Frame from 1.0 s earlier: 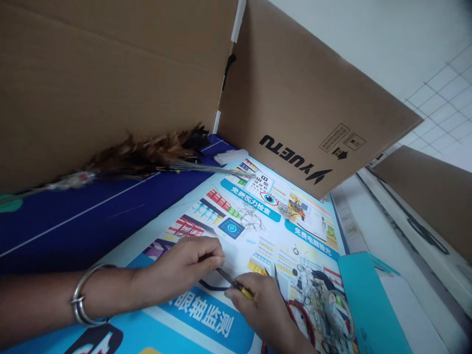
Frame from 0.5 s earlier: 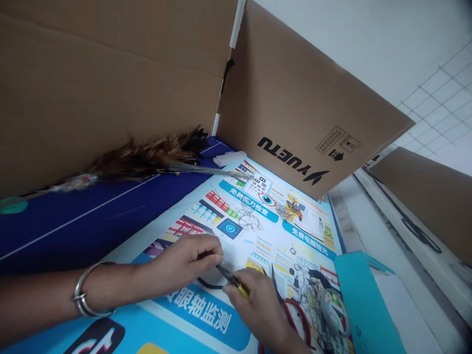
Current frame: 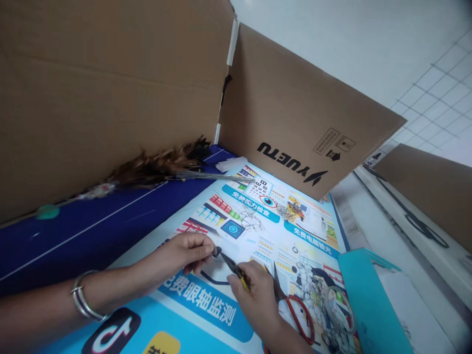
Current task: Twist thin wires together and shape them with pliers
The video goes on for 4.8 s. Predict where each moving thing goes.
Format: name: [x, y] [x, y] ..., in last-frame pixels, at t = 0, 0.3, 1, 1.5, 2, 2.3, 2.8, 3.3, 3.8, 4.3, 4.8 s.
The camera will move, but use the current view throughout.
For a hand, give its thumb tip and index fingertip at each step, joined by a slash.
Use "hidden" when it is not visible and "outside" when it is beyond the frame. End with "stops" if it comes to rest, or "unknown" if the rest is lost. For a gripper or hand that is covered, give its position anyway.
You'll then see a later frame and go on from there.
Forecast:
yellow-handled pliers: [236, 269] [237, 268] [234, 270] [235, 272] [236, 273] [238, 274] [232, 277] [232, 280] [233, 278] [236, 275] [239, 274]
thin twisted wires: [214, 253] [214, 250] [214, 255] [210, 264] [205, 261] [197, 254] [200, 253] [203, 252] [203, 259] [202, 266] [202, 274]
left hand: [217, 244]/[208, 258] [216, 249]/[208, 260] [215, 256]/[207, 267] [198, 277]/[206, 282] [196, 272]/[203, 276] [189, 260]/[195, 261] unknown
right hand: [231, 274]/[234, 277] [231, 272]/[233, 274] [229, 275]/[231, 272] [229, 277]/[231, 272] [229, 279]/[231, 272] [231, 279]/[233, 274] [228, 282]/[229, 273] [227, 286]/[229, 275] [228, 284]/[230, 273] [232, 280]/[234, 269] [233, 280]/[235, 267]

